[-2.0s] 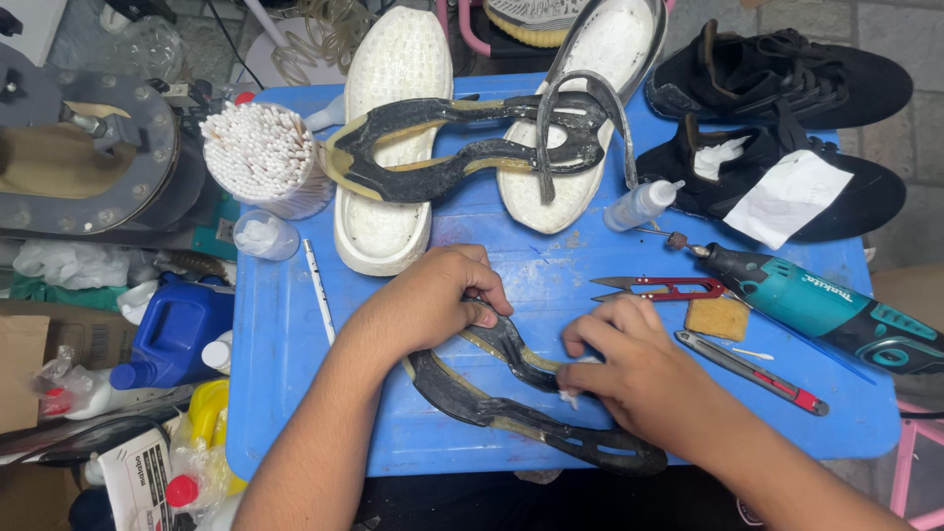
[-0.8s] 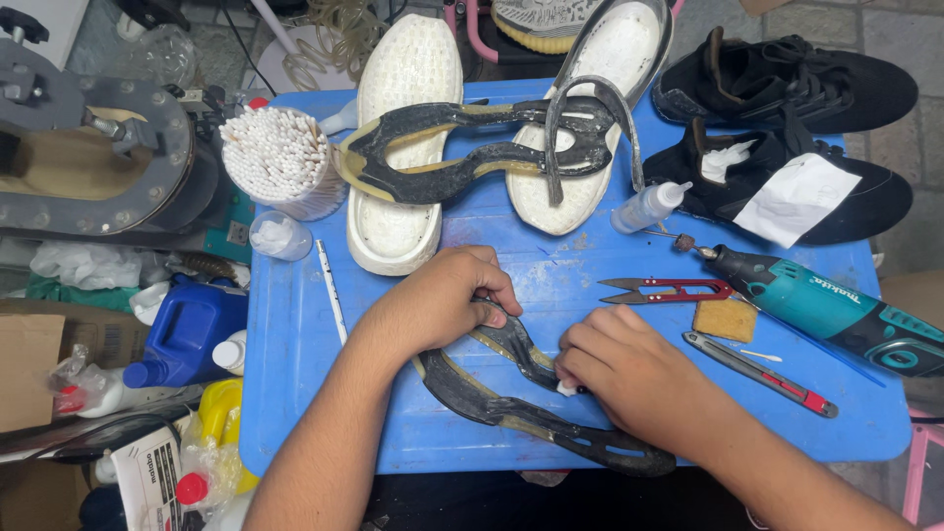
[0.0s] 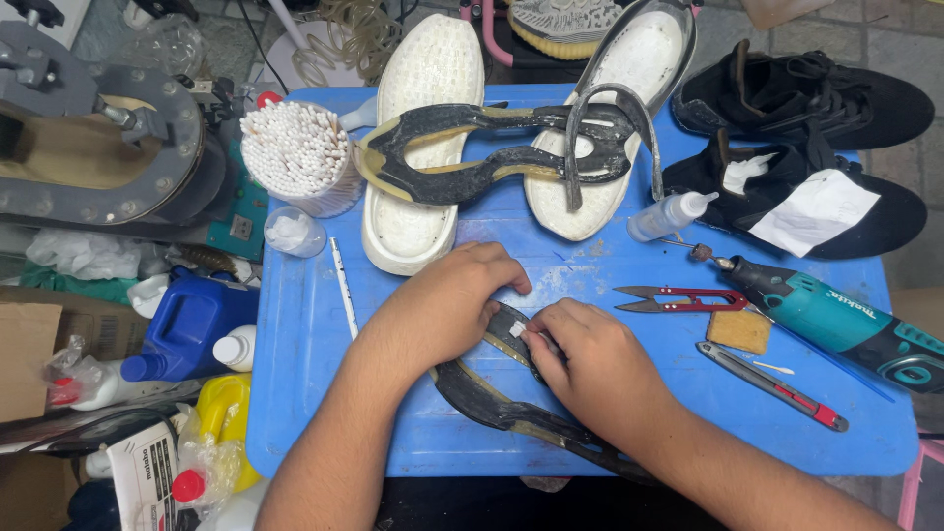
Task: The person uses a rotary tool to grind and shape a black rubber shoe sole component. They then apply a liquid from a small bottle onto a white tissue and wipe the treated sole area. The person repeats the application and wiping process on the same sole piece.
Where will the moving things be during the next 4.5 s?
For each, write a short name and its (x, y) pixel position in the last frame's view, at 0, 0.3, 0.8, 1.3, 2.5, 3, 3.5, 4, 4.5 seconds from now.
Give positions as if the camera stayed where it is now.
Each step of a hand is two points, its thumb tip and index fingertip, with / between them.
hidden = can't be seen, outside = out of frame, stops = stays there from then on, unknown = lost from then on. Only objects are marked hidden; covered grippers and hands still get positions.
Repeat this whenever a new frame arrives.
black rubber outsole piece: (528, 401) (528, 398) (532, 396) (578, 414) stops
small crumpled white tissue wad: (518, 329) (524, 326) (545, 343) (567, 333) (574, 329) (576, 333) (582, 336) (587, 349) (593, 350)
left hand: (494, 314)/(522, 293) (484, 309)/(514, 285) (476, 328)/(482, 288) (535, 351)/(526, 311) stops
right hand: (532, 343)/(538, 336) (535, 335)/(546, 334) (553, 349)/(565, 350) (576, 343)/(587, 337) (577, 338)/(591, 334) (579, 339)/(595, 344) (578, 344)/(599, 347) (588, 356)/(607, 354) (593, 359)/(613, 359)

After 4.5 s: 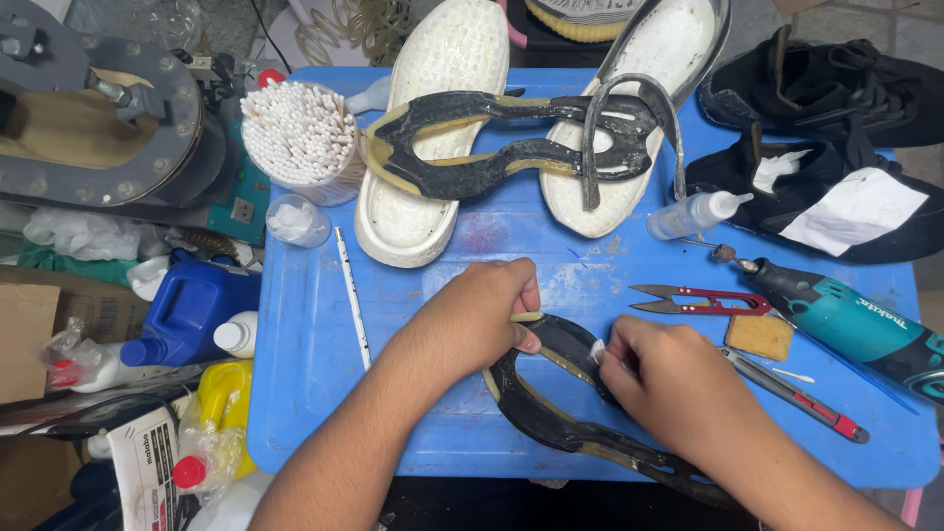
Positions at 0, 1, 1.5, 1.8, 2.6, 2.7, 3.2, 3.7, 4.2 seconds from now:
black rubber outsole piece: (587, 413) (590, 416) (586, 415) (589, 412) (589, 412) (587, 414) (590, 413) (588, 414) (614, 398)
small crumpled white tissue wad: (597, 350) (550, 312) (550, 314) (568, 319) (593, 356) (579, 342) (584, 376) (571, 375) (654, 354)
left hand: (536, 351)/(527, 308) (536, 353)/(532, 309) (536, 354)/(532, 310) (536, 351)/(532, 307) (534, 354)/(530, 308) (534, 355)/(533, 309) (534, 356)/(532, 313) (531, 328)/(539, 308) (537, 285)/(549, 269)
right hand: (598, 358)/(617, 359) (558, 323)/(574, 315) (553, 325)/(570, 320) (570, 327)/(587, 322) (608, 370)/(619, 364) (590, 353)/(602, 345) (609, 385)/(601, 368) (594, 382)/(590, 371) (674, 364)/(658, 340)

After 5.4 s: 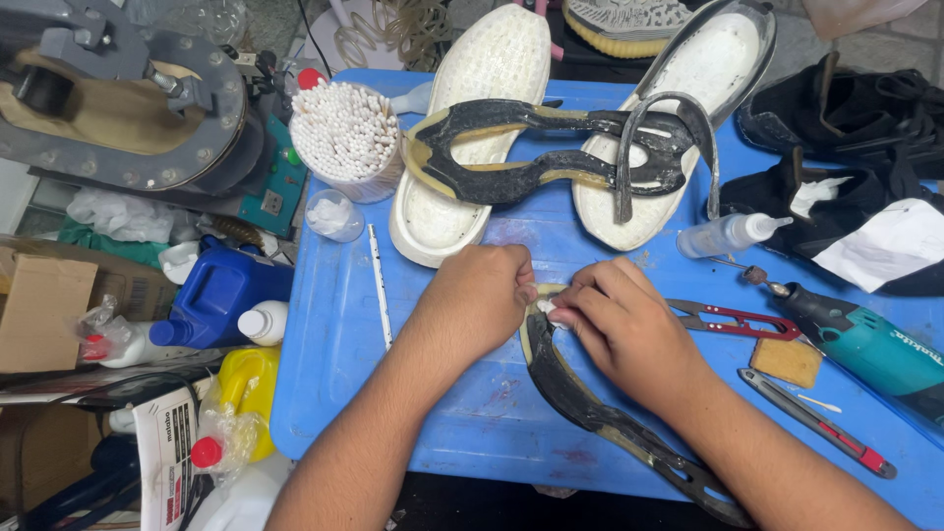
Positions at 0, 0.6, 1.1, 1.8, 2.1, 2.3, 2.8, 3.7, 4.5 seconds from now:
black rubber outsole piece: (611, 409) (605, 420) (606, 409) (607, 407) (608, 407) (606, 426) (607, 416) (629, 401) (603, 401)
small crumpled white tissue wad: (549, 308) (553, 314) (556, 318) (558, 295) (557, 300) (552, 304) (541, 314) (602, 334) (628, 314)
left hand: (530, 291)/(523, 283) (531, 291)/(522, 281) (534, 289)/(523, 286) (534, 292)/(525, 286) (534, 291)/(525, 285) (533, 291)/(524, 285) (535, 292)/(525, 285) (539, 285)/(538, 277) (559, 304)/(584, 273)
right hand: (555, 317)/(563, 302) (532, 351)/(537, 336) (563, 304)/(575, 301) (560, 307)/(572, 305) (562, 314)/(572, 312) (534, 358)/(539, 346) (551, 340)/(544, 319) (625, 345)/(621, 329) (643, 332)/(643, 314)

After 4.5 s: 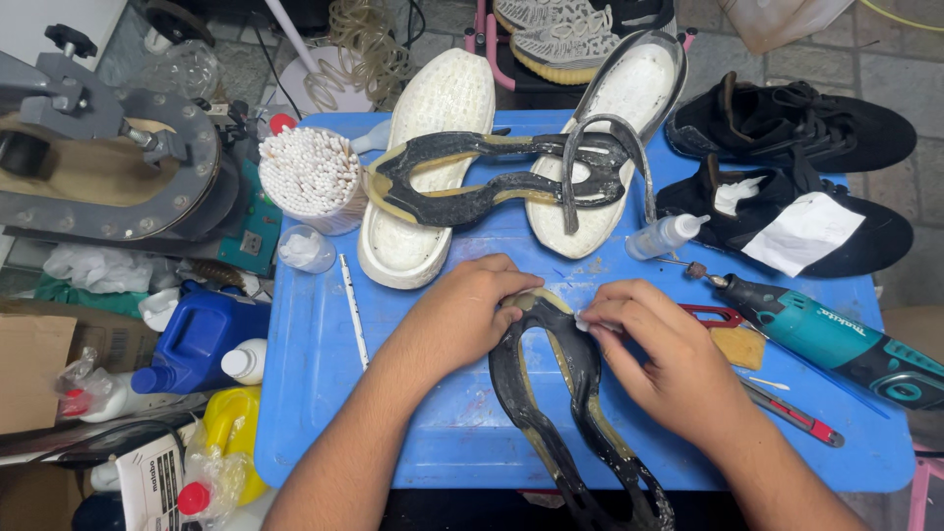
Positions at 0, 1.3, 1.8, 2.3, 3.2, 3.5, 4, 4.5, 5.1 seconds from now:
small crumpled white tissue wad: (581, 320) (344, 328) hidden hidden hidden hidden hidden hidden hidden
white tissue piece: hidden hidden hidden (721, 190) (632, 275) (575, 259) (587, 267) (584, 276) (586, 290)
white tissue piece: hidden hidden hidden hidden (749, 195) (721, 199) (716, 196) (727, 188) (714, 197)
left hand: (521, 316)/(542, 286) (338, 348)/(322, 325) (207, 363)/(174, 333) (289, 326)/(266, 285) (629, 296)/(624, 272) (582, 274)/(577, 260) (586, 285)/(581, 268) (582, 291)/(581, 267) (586, 301)/(581, 284)
right hand: (596, 336)/(594, 319) (771, 293)/(781, 279) (722, 212)/(723, 194) (739, 178)/(746, 169) (762, 237)/(771, 220) (740, 206)/(728, 189) (729, 196)/(730, 183) (748, 188)/(760, 176) (726, 208)/(721, 196)

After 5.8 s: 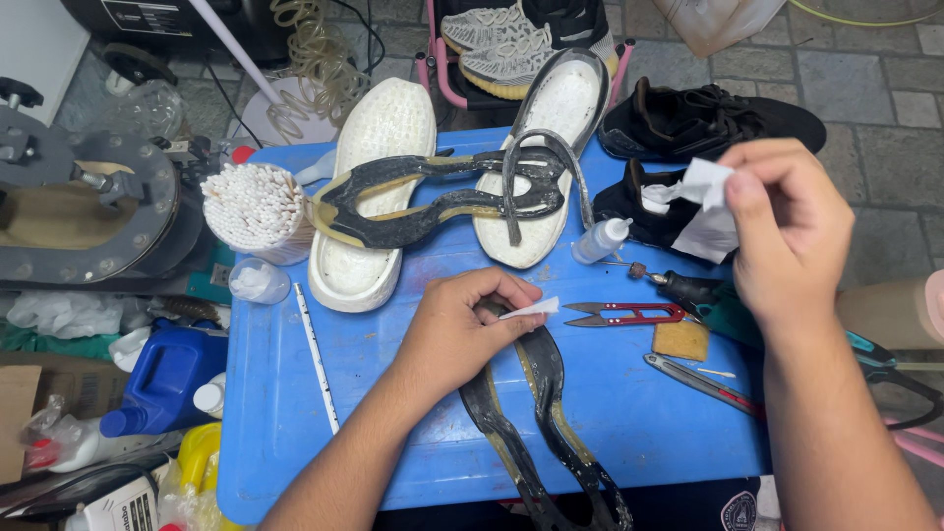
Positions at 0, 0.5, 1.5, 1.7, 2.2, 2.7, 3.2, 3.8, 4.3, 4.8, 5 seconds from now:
white tissue piece: (533, 308) (539, 295) (557, 288) (570, 285) (563, 282) (550, 295) (549, 310) (548, 335) (540, 310) (503, 273) (514, 287)
white tissue piece: (706, 184) (580, 306) (574, 299) hidden hidden hidden hidden hidden hidden hidden hidden
left hand: (538, 318)/(525, 310) (536, 323)/(529, 311) (541, 306)/(539, 292) (545, 311)/(542, 301) (553, 308)/(544, 276) (550, 314)/(546, 289) (542, 319)/(533, 300) (517, 332)/(529, 315) (539, 321)/(536, 295) (497, 278)/(495, 273) (505, 292)/(503, 284)
right hand: (733, 181)/(728, 201) (605, 286)/(589, 303) (592, 285)/(568, 292) (581, 284)/(564, 281) (567, 293)/(570, 265) (567, 296)/(565, 283) (568, 315)/(559, 297) (571, 327)/(552, 328) (557, 328)/(559, 305) (592, 261)/(659, 220) (586, 264)/(628, 232)

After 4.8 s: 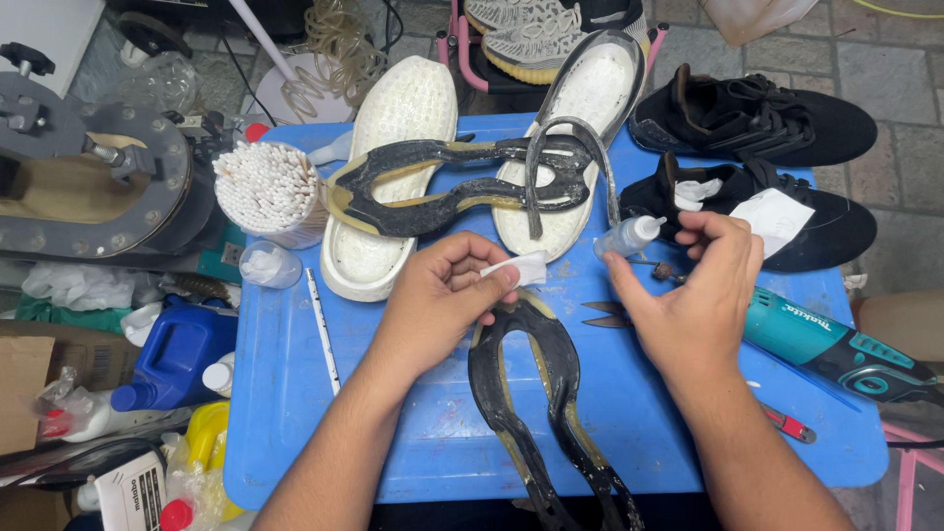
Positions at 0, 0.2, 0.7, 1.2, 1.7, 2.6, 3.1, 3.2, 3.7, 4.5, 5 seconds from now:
white tissue piece: (519, 270) (530, 285) (532, 287) (533, 294) (534, 293) (531, 294) (534, 292) (535, 292) (535, 284) (573, 286) (496, 340)
small clear squeeze bottle: (628, 236) (627, 240) (594, 275) (601, 271) (603, 271) (599, 272) (593, 266) (606, 262) (619, 245) stops
left hand: (513, 275)/(511, 269) (521, 289)/(518, 281) (519, 286)/(514, 279) (516, 287)/(518, 282) (514, 283)/(520, 280) (514, 283)/(519, 278) (516, 281)/(520, 280) (516, 281)/(520, 280) (513, 276)/(522, 263) (519, 285)/(519, 278) (504, 311)/(502, 294)
right hand: (612, 260)/(686, 219) (606, 262)/(652, 231) (597, 293)/(604, 251) (625, 277)/(612, 252) (629, 279)/(617, 253) (623, 279)/(613, 254) (597, 289)/(606, 244) (595, 283)/(613, 238) (604, 280)/(669, 215) (583, 295)/(594, 286) (516, 358)/(505, 336)

